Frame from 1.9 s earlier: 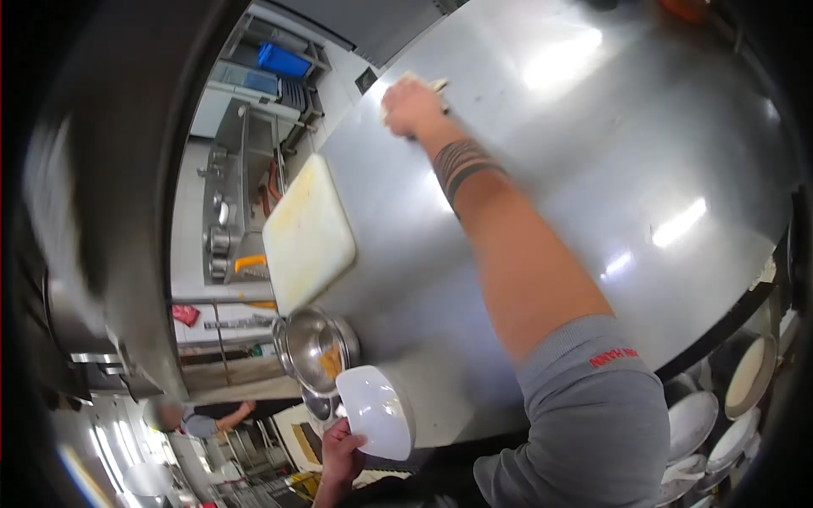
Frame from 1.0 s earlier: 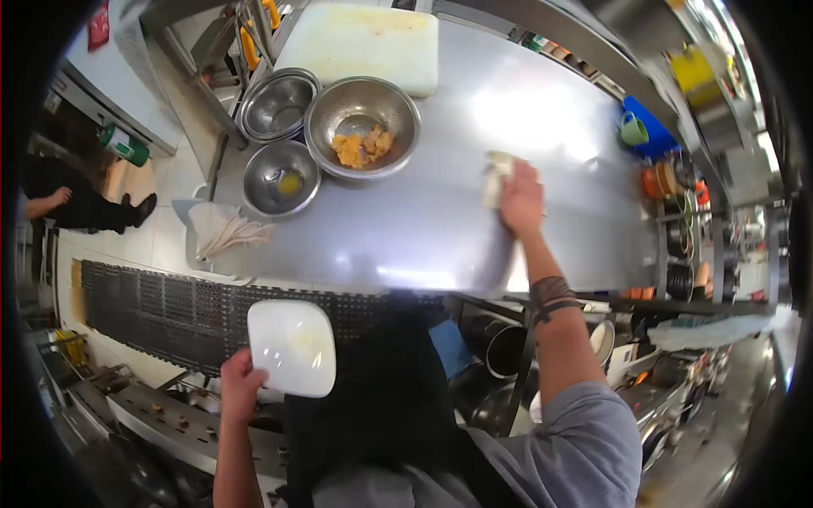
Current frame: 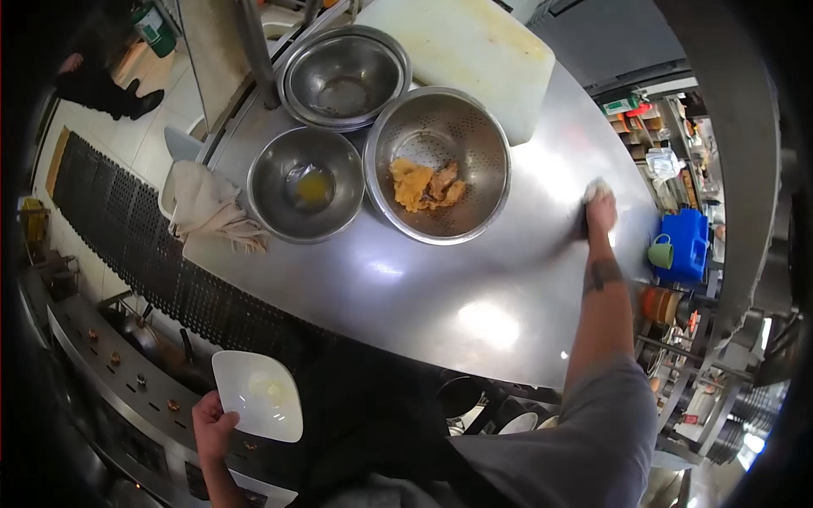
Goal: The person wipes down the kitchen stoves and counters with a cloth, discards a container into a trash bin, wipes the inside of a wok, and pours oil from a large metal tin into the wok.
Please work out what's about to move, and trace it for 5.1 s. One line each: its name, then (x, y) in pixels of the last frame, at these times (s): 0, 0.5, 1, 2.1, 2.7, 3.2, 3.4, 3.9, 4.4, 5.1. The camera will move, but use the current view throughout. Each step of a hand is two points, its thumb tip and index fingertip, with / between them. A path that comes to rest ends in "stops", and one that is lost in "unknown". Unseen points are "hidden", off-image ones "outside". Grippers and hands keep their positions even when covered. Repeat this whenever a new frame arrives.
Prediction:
white square bowl: (258, 395) (260, 413) (238, 443) (90, 367) hidden hidden hidden hidden hidden hidden
folded cream wiping cloth: (596, 194) (558, 315) (433, 319) (261, 366) hidden hidden hidden hidden hidden hidden
left hand: (235, 416)/(236, 401) (232, 435)/(232, 414) (217, 466)/(212, 449) (99, 399)/(99, 389) unknown
right hand: (592, 190)/(600, 187) (558, 309)/(574, 295) (424, 299)/(446, 266) (175, 350)/(186, 351) unknown

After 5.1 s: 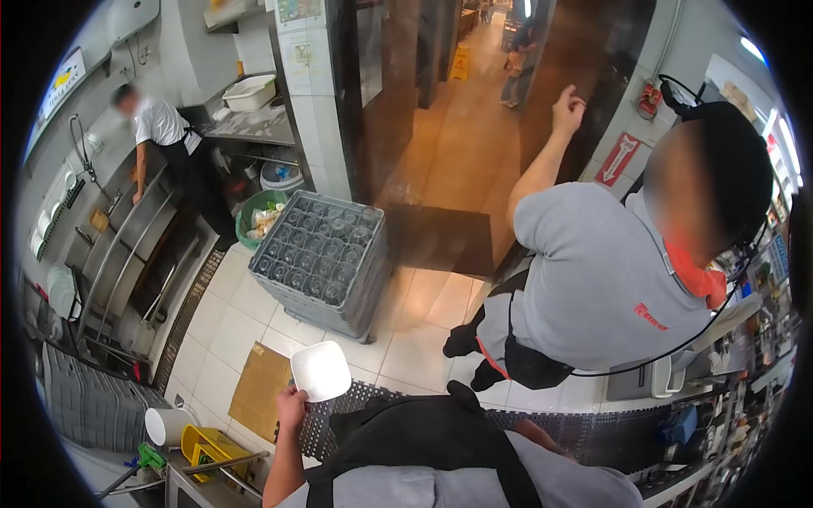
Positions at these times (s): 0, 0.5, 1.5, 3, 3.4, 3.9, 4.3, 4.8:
white square bowl: (321, 371) (368, 375) (371, 383) (346, 384) (282, 391) (215, 340) (189, 252) (255, 126)
left hand: (304, 394)/(308, 393) (348, 398)/(350, 400) (351, 404)/(354, 406) (330, 404)/(332, 406) (272, 412)/(275, 415) (212, 359)/(215, 360) (184, 267)/(185, 270) (249, 136)/(251, 139)
right hand: (508, 431)/(504, 433) (526, 442)/(521, 444) (533, 436)/(529, 438) (518, 433)/(516, 433) (447, 403)/(447, 406) (378, 352)/(381, 356) (261, 279)/(264, 284) (283, 345)/(285, 350)

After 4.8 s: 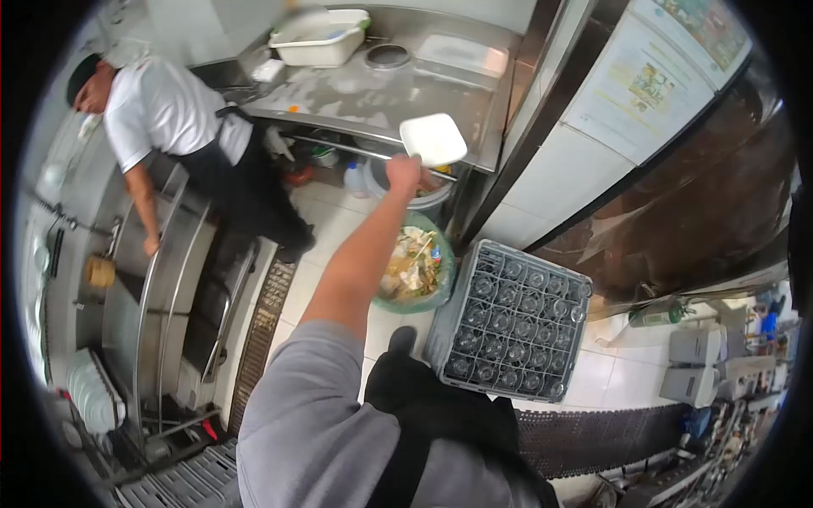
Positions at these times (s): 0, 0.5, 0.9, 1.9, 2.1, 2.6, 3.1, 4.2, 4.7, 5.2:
white square bowl: (433, 140) (422, 110) (430, 117) stops
left hand: (418, 158)/(421, 164) (425, 117)/(420, 115) (476, 277)/(475, 280) (611, 378)/(607, 377) (610, 347)/(606, 346) (588, 407)/(582, 408) (594, 441)/(587, 438) (592, 420)/(588, 419) (575, 430)/(571, 432) (583, 417)/(580, 419)
right hand: (523, 461)/(522, 463) (501, 496)/(500, 497) (521, 484)/(519, 482) (597, 454)/(594, 455) (614, 443)/(610, 445) (653, 426)/(651, 426) (643, 434)/(641, 432) (675, 416)/(670, 414) (629, 445)/(629, 442) (629, 442)/(629, 440)

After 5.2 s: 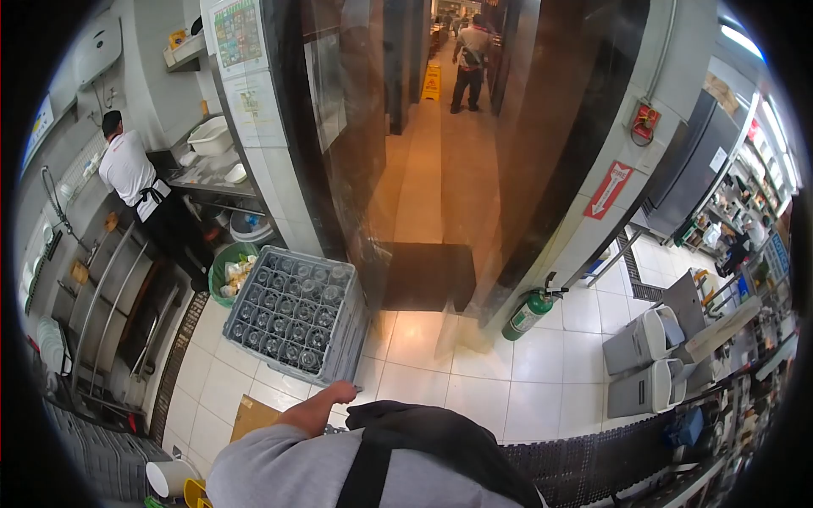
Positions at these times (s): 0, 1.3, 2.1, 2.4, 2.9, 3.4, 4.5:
left hand: (351, 401)/(348, 403) (344, 407)/(341, 409) (352, 403)/(351, 406) (347, 408)/(343, 409) (354, 427)/(351, 428) (428, 463)/(425, 460) (579, 398)/(577, 399)
right hand: (489, 466)/(492, 464) (477, 477)/(477, 475) (475, 482)/(476, 478) (473, 497)/(472, 494) (498, 501)/(497, 499) outside outside

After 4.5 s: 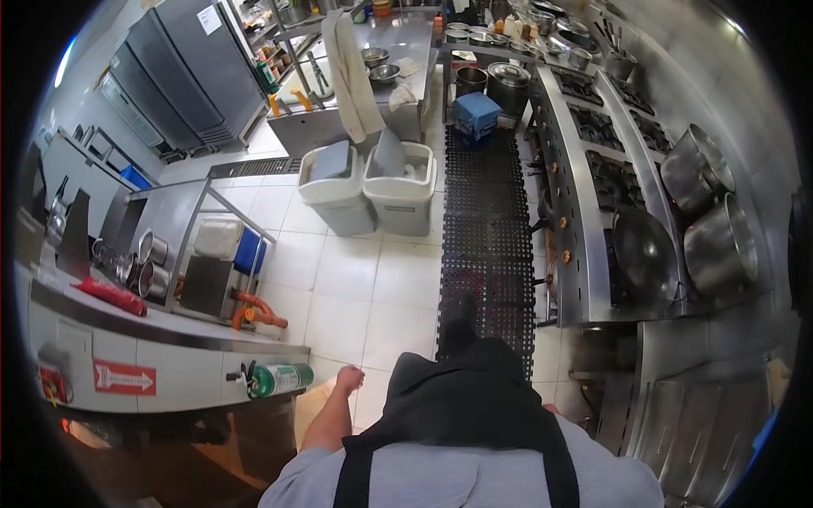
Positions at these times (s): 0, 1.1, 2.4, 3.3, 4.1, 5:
folded cream wiping cloth: (409, 69) (409, 69) (400, 63) (415, 32) (408, 88) (405, 87)
left hand: (364, 374)/(365, 374) (344, 299)/(346, 300) (419, 56)/(404, 52) (421, 30)/(417, 27) (420, 81)/(414, 76) (392, 72)/(390, 77)
right hand: (531, 419)/(533, 415) (505, 300)/(507, 302) (544, 147)/(542, 150) (505, 82)/(504, 85) (521, 83)/(522, 86) (517, 80)/(517, 84)

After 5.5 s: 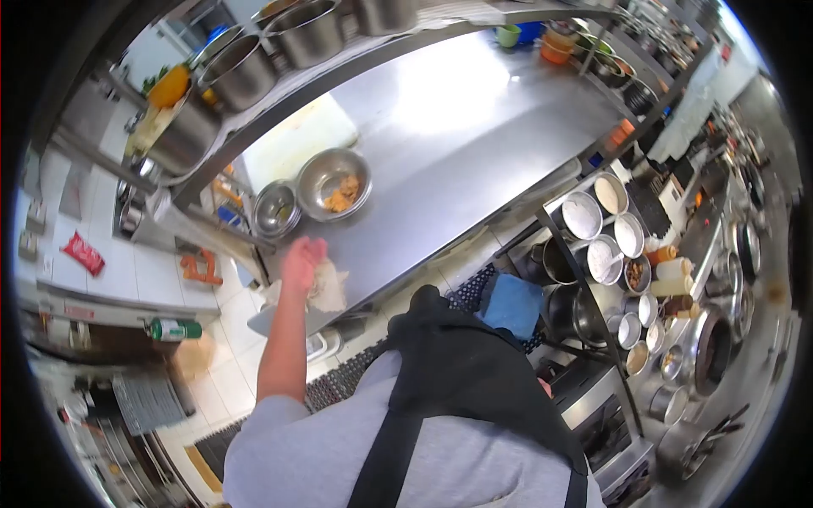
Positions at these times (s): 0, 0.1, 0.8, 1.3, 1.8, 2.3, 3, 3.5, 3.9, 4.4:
left hand: (304, 239)/(308, 242) (346, 253)/(350, 258) (468, 294)/(464, 290) (462, 279)/(461, 277) (401, 350)/(404, 341) (406, 358)/(413, 352) (414, 351)/(413, 343) (446, 385)/(442, 382) (427, 438)/(424, 433) (346, 416)/(347, 409)
right hand: (529, 382)/(525, 381) (528, 385)/(523, 384) (479, 418)/(474, 418) (397, 435)/(400, 436) (359, 452)/(356, 450) (328, 447)/(326, 447) (356, 476)/(355, 476) (315, 448)/(315, 448) (300, 437)/(301, 435) (365, 490)/(362, 487)

